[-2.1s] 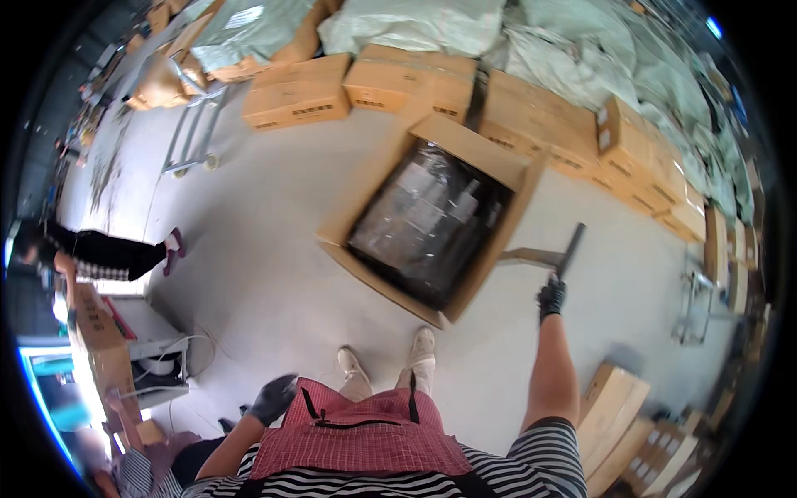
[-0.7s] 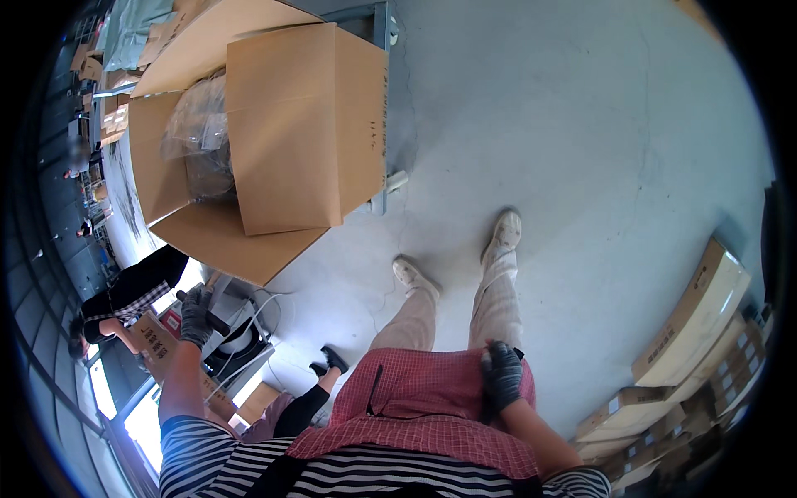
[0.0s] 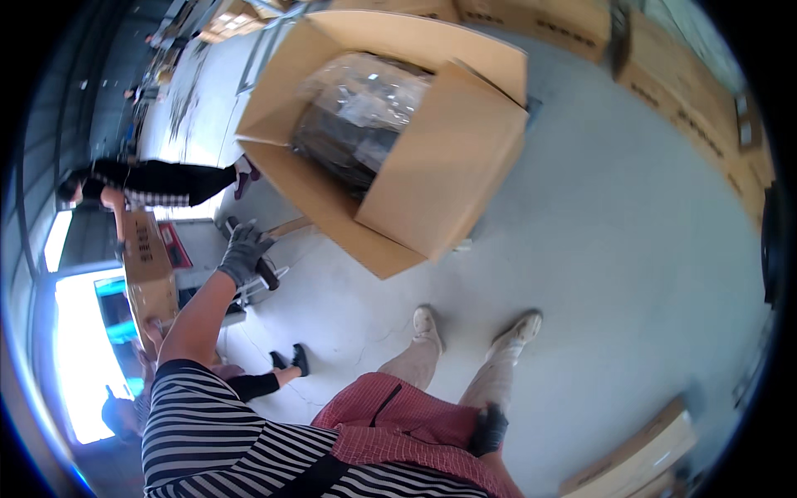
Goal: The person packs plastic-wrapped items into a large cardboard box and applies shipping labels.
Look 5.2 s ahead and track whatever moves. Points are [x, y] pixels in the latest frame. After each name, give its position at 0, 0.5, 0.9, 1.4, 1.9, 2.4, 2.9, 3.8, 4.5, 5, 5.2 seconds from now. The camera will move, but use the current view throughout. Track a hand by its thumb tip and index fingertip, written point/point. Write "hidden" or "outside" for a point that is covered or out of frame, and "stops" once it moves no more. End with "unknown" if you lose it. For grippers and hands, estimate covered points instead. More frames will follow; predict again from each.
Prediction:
large open cardboard box: [380, 137] [366, 132] [356, 133] [354, 120] stops
metal cart with T-handle: [268, 239] [284, 244] [268, 234] [240, 216] stops
clear plastic bag with label: [371, 93] [340, 95] [326, 92] [374, 55] [384, 44] [382, 47] [367, 99] [390, 103] [326, 135] [333, 154] [336, 154]
black item in plastic wrap: [349, 134] [357, 148] [356, 149] [370, 118] [370, 118] [370, 118] [370, 118] [401, 148] [337, 142] [347, 155] [350, 157]
left hand: [263, 264]/[273, 239] [272, 270]/[283, 244] [280, 252]/[279, 232] [273, 251]/[275, 231] [270, 240]/[273, 228] [270, 242]/[272, 227] [267, 239]/[269, 222] [362, 155]/[364, 163] [338, 156]/[354, 148] [353, 181]/[367, 176] [355, 185]/[368, 179]
right hand: [484, 412]/[488, 405] [495, 378]/[498, 372] [417, 179]/[415, 154] [418, 66]/[429, 71] [421, 56]/[426, 61] [415, 59]/[423, 66] [415, 162]/[401, 122] [423, 105]/[455, 94] [362, 141]/[373, 123] [367, 150]/[373, 131] [368, 149]/[372, 129]

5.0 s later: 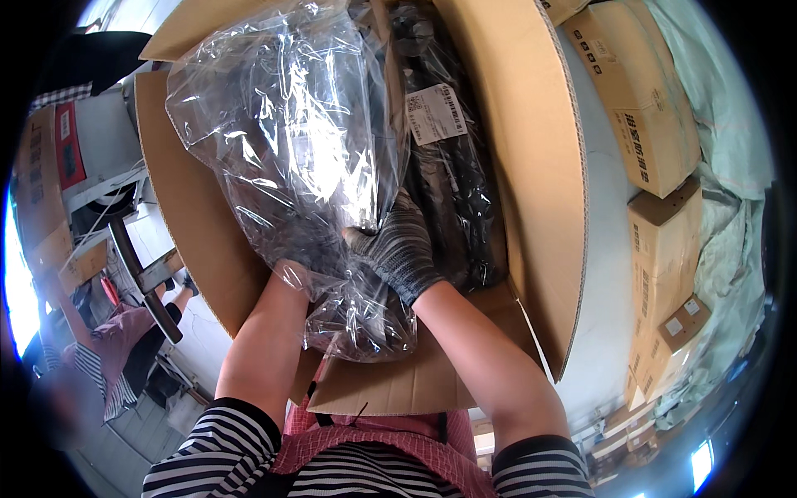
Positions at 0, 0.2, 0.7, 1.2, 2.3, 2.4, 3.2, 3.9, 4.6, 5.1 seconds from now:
clear plastic bag with label: [299, 162] [303, 159] [302, 169] [300, 169] [303, 167] [303, 168] [301, 171] [366, 134] [421, 139] [412, 143]
black item in plastic wrap: [318, 168] [321, 171] [321, 177] [321, 177] [321, 176] [321, 176] [316, 176] [341, 176] [364, 179] [365, 182]
left hand: [312, 202]/[332, 195] [312, 203]/[331, 195] [313, 203]/[329, 192] [313, 206]/[327, 194] [312, 207]/[326, 196] [312, 207]/[326, 196] [304, 203]/[318, 192] [460, 243]/[376, 211] [475, 215]/[419, 205] [420, 242]/[378, 234]
right hand: [358, 229]/[378, 190] [360, 228]/[380, 188] [355, 231]/[386, 189] [355, 230]/[381, 192] [353, 230]/[383, 190] [353, 229]/[383, 190] [352, 229]/[375, 186] [467, 225]/[474, 207] [521, 272]/[527, 246] [384, 49]/[395, 13]

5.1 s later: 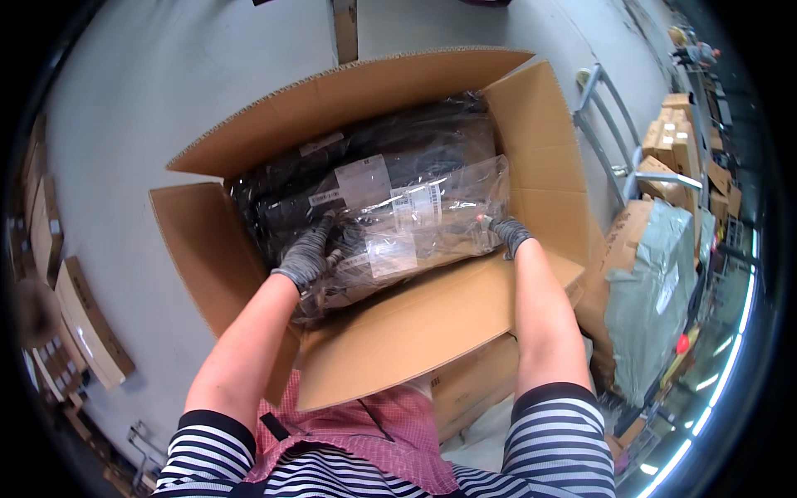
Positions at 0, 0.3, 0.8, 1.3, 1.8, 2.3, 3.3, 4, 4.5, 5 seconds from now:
clear plastic bag with label: [411, 237] [422, 234] [399, 194] [384, 192] [392, 200] [406, 200] [409, 218] [411, 213] hidden hidden
black item in plastic wrap: [374, 199] [391, 196] [401, 208] [385, 208] [392, 213] [405, 211] [408, 229] [408, 225] hidden hidden
left hand: [336, 255]/[333, 217] [382, 264]/[379, 243] [428, 247]/[420, 242] [412, 253]/[415, 227] [414, 259]/[411, 251] [439, 227]/[439, 223] [450, 241]/[452, 235] [426, 252]/[427, 245] unknown
right hand: [478, 213]/[499, 214] [490, 207]/[497, 200] [509, 191]/[500, 188] [455, 234]/[454, 213] [452, 239]/[448, 231] [452, 235]/[449, 229] [447, 252]/[446, 235] [448, 256]/[447, 244] [457, 262]/[454, 257] [467, 266]/[464, 262]

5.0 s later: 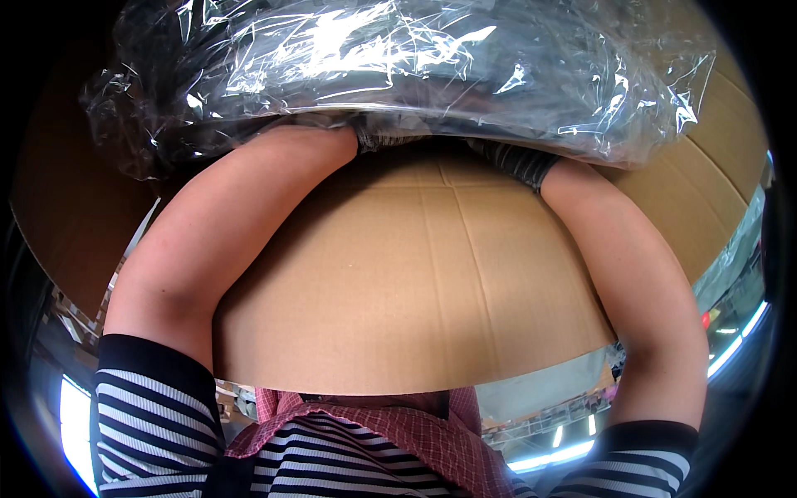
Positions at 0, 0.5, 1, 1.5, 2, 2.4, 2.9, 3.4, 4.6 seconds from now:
clear plastic bag with label: hidden hidden [445, 38] [350, 29] [343, 45] [345, 54] [359, 96] [76, 375] hidden
black item in plastic wrap: hidden hidden [407, 5] outside outside outside [352, 27] [576, 103] [611, 208]
right hand: [471, 120]/[470, 114] [475, 130]/[478, 125] [462, 133]/[472, 126] unknown

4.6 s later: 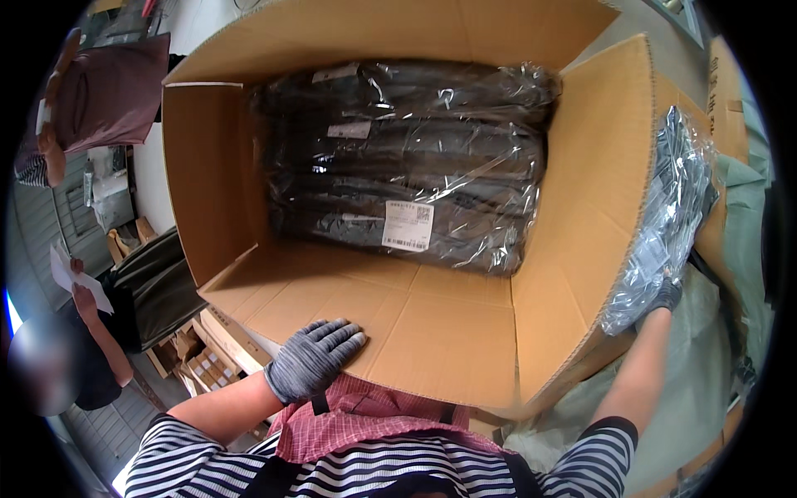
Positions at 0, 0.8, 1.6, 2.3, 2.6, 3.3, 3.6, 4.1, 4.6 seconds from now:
left hand: [343, 369]/[362, 337] [356, 250]/[359, 246] [391, 178]/[394, 179] stops
right hand: [663, 269]/[667, 272] [433, 200]/[431, 195] [403, 196]/[401, 182] [400, 194]/[399, 181] [399, 191]/[398, 179] [399, 195]/[399, 181] [398, 195]/[394, 178] [399, 195]/[395, 185] [397, 203]/[394, 189]

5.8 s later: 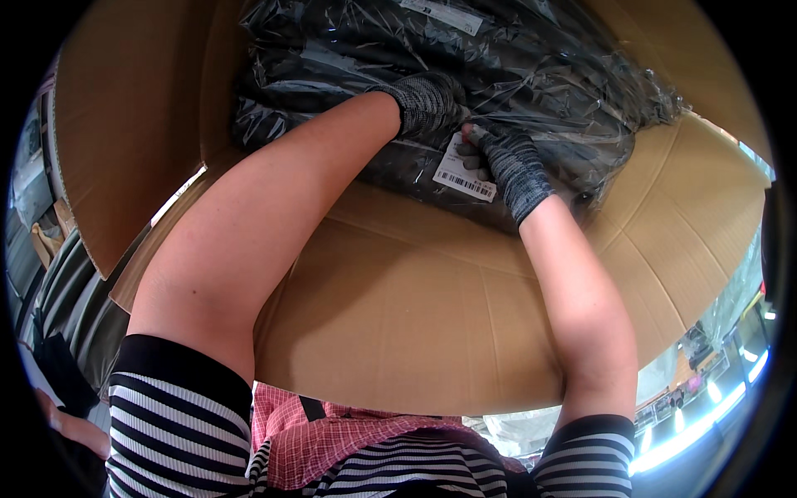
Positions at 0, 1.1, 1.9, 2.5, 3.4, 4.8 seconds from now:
right hand: [466, 124]/[463, 132] [469, 141]/[459, 143] [480, 146]/[466, 152] [466, 131]/[461, 133] [471, 146]/[459, 146] [464, 128]/[457, 138]

